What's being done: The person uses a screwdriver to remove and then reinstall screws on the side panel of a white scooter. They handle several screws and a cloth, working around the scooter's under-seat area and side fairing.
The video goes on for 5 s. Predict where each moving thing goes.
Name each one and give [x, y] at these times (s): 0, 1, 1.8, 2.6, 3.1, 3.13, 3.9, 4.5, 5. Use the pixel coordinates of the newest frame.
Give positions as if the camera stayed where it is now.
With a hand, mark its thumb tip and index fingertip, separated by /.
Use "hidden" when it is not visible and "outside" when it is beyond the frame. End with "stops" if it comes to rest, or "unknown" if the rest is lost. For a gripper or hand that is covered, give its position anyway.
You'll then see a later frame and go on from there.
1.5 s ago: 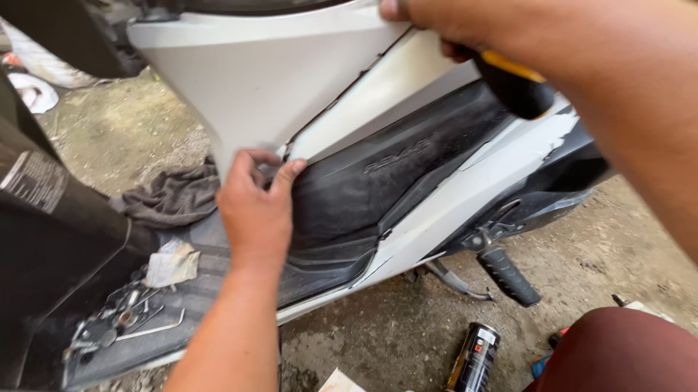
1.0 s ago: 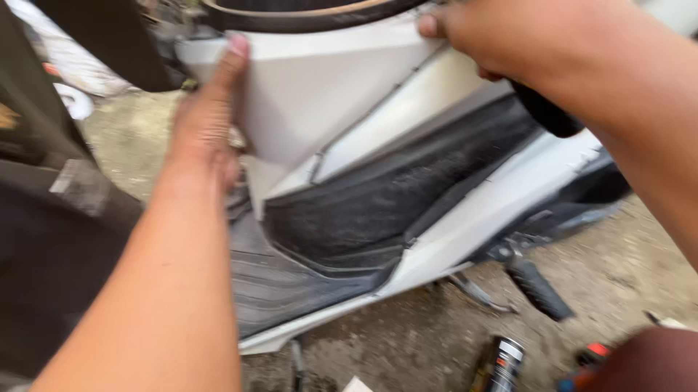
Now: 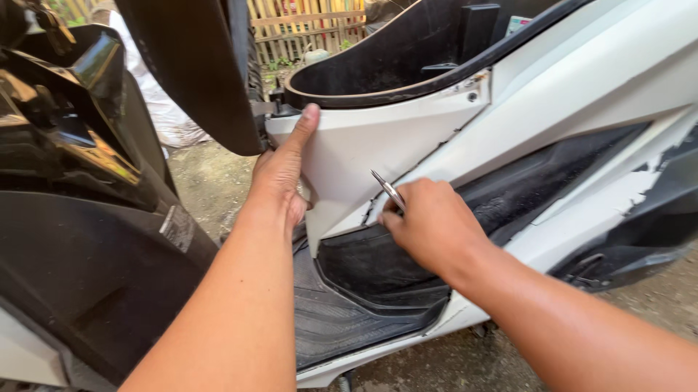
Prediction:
black and yellow screwdriver: [395, 197] [418, 284] [526, 171] [560, 173] [552, 178] [557, 177] [519, 49] [519, 72] [590, 196]
white scooter cover panel: [354, 147] [347, 151] [350, 146] [366, 149] [376, 147] [378, 145] [317, 152] [320, 151] [308, 153]
left hand: [315, 115]/[300, 143] [359, 227]/[313, 194] [360, 200]/[320, 190] [341, 106]/[301, 130] [348, 101]/[281, 129] [348, 104]/[281, 133] [431, 100]/[415, 73] [453, 131]/[426, 78] [438, 151]/[417, 73]
right hand: [377, 218]/[392, 220] [383, 207]/[385, 225] [471, 68]/[491, 79] [476, 96]/[501, 89] [474, 73]/[491, 67] [472, 73]/[490, 68] [481, 92]/[501, 48] [507, 93]/[493, 50] [495, 108]/[504, 49]

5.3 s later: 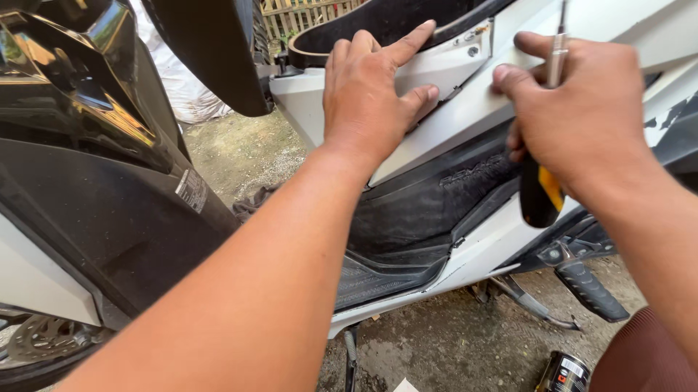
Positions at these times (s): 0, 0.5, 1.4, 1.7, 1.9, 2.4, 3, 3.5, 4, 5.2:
black and yellow screwdriver: [542, 183] [531, 229] [555, 183] [479, 66] [487, 72] [504, 280] [484, 225] [485, 233] [502, 111] [457, 57]
white scooter cover panel: [309, 109] [319, 113] [323, 107] [316, 105] [319, 114] [357, 119] [358, 114] [355, 120] [350, 122] [362, 118]
left hand: [437, 95]/[432, 27] [444, 88]/[453, 39] [438, 104]/[441, 47] [436, 98]/[423, 58] [433, 100]/[423, 79] [342, 239]/[336, 234] [319, 203]/[324, 215] [371, 175]/[318, 172] [377, 170]/[311, 181] [379, 170]/[312, 177]
right hand: [495, 67]/[509, 33] [460, 123]/[493, 54] [503, 70]/[507, 46] [474, 69]/[489, 58] [465, 89]/[486, 72] [423, 197]/[443, 222] [412, 161]/[433, 179] [403, 168]/[427, 186] [455, 65]/[456, 59] outside

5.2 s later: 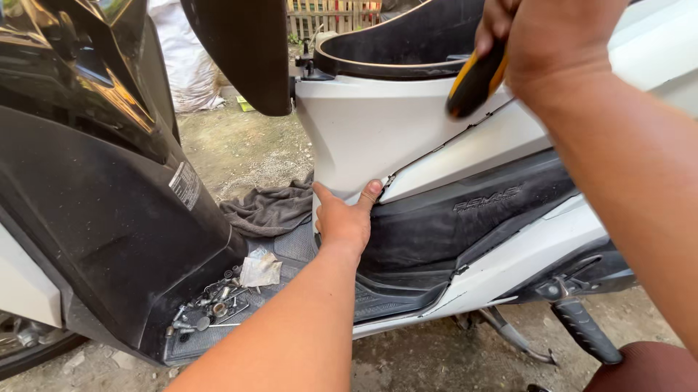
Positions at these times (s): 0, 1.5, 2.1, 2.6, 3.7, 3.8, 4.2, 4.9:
black and yellow screwdriver: [480, 76] [396, 250] [446, 262] [545, 133] [531, 45] [546, 60] [502, 77] [592, 219]
white scooter cover panel: [382, 125] [380, 121] [370, 126] [374, 125] [363, 9] [373, 4] outside [406, 68]
left hand: [385, 180]/[312, 180] [371, 193]/[346, 203] [382, 185]/[399, 197] [386, 172]/[403, 195] [395, 221]/[369, 213] [396, 219]/[373, 213] [344, 139]/[336, 157] [474, 112]/[465, 149]
right hand: [557, 1]/[557, 21] [369, 230]/[404, 239] [427, 170]/[421, 190] [426, 79]/[455, 89] [444, 105]/[441, 108] [450, 106]/[443, 108] [492, 87]/[468, 62] [518, 111]/[525, 150]

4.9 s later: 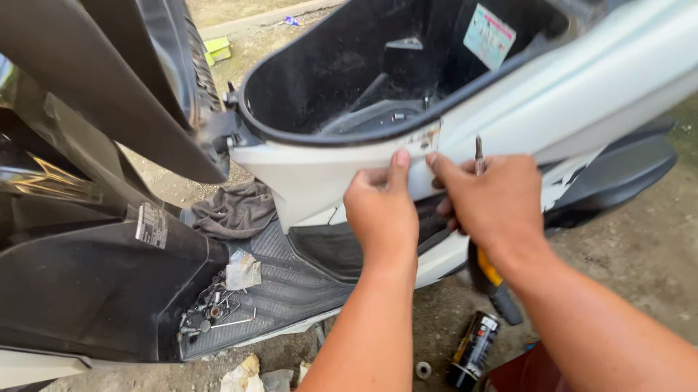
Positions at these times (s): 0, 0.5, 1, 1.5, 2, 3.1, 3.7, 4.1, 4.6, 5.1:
black and yellow screwdriver: [484, 261] [467, 240] [473, 232] [469, 237] [459, 241] [465, 245] [467, 246] [455, 265] [488, 246] [452, 284]
white scooter cover panel: [316, 180] [312, 185] [282, 175] [283, 168] [285, 171] [290, 171] [291, 172] [286, 160] [281, 161] [287, 166]
left hand: [399, 153]/[399, 176] [405, 149]/[385, 144] [397, 151]/[372, 109] [410, 159]/[386, 117] [418, 148]/[389, 119] [424, 136]/[401, 110] [420, 132]/[399, 104] [424, 127]/[405, 103] [427, 130]/[410, 106] [422, 139]/[404, 101]
right hand: [434, 161]/[441, 193] [431, 170]/[437, 172] [429, 142]/[439, 136] [439, 142]/[446, 120] [429, 143]/[436, 129] [446, 126]/[452, 114] [444, 149]/[444, 129] [426, 174]/[443, 121] [445, 168]/[421, 139] [426, 192]/[445, 139]

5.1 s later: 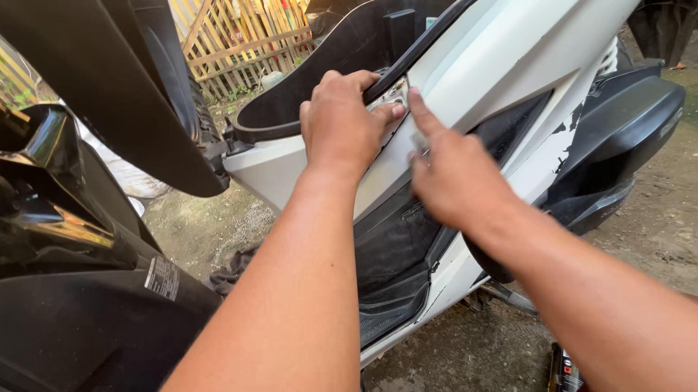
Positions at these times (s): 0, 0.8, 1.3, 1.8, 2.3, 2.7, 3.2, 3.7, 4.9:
black and yellow screwdriver: [485, 256] [470, 242] [475, 238] [472, 262] [446, 303] [382, 247] [445, 258] [471, 214] [473, 240]
white scooter cover panel: [278, 172] [346, 170] [352, 158] [345, 171] [351, 150] [315, 169] [318, 166] [318, 162] [320, 173]
left hand: [402, 110]/[376, 82] [404, 114]/[395, 91] [381, 115]/[361, 98] [385, 112]/[367, 90] [315, 119]/[305, 107] [332, 222]/[339, 239] [326, 208]/[294, 220] [319, 174]/[275, 181] [422, 262]/[426, 259]
right hand: [421, 156]/[423, 98] [427, 143]/[433, 168] [410, 150]/[419, 178] [381, 196]/[405, 223] [362, 230]/[376, 254] [341, 251]/[372, 275] [356, 207]/[379, 223] [406, 121]/[402, 95] [439, 247]/[465, 208]

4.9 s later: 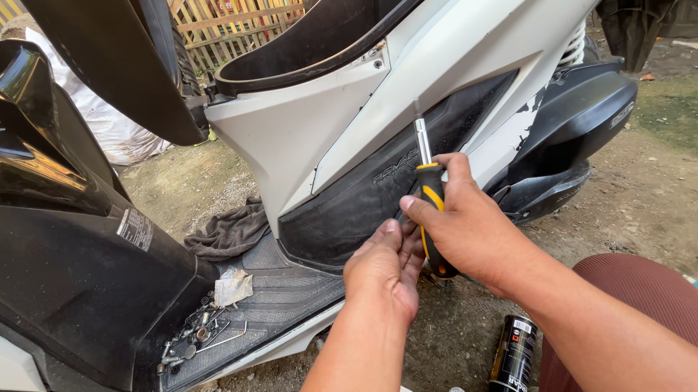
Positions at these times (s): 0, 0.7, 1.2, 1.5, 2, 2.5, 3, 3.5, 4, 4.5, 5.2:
black and yellow screwdriver: [433, 198] [445, 227] [446, 238] [446, 243] [438, 249] [439, 248] [466, 235] [450, 157] [436, 112] [462, 104] [432, 60]
left hand: [388, 223]/[393, 222] [332, 179]/[344, 180] [342, 177]/[354, 177] [339, 177]/[354, 176] [332, 187]/[341, 186] [334, 189]/[343, 187] [384, 119]/[386, 124] [381, 93]/[385, 93] [375, 75]/[387, 77] [377, 73]/[383, 74] [379, 99]/[387, 110]
right hand: [402, 202]/[429, 170] [426, 246]/[423, 206] [430, 259]/[422, 220] [427, 256]/[417, 227] [418, 266]/[410, 212] [418, 268]/[415, 223] [441, 201]/[444, 200] [447, 169]/[438, 147] [434, 110]/[421, 114] [457, 59]/[435, 81] [413, 48]/[418, 37]

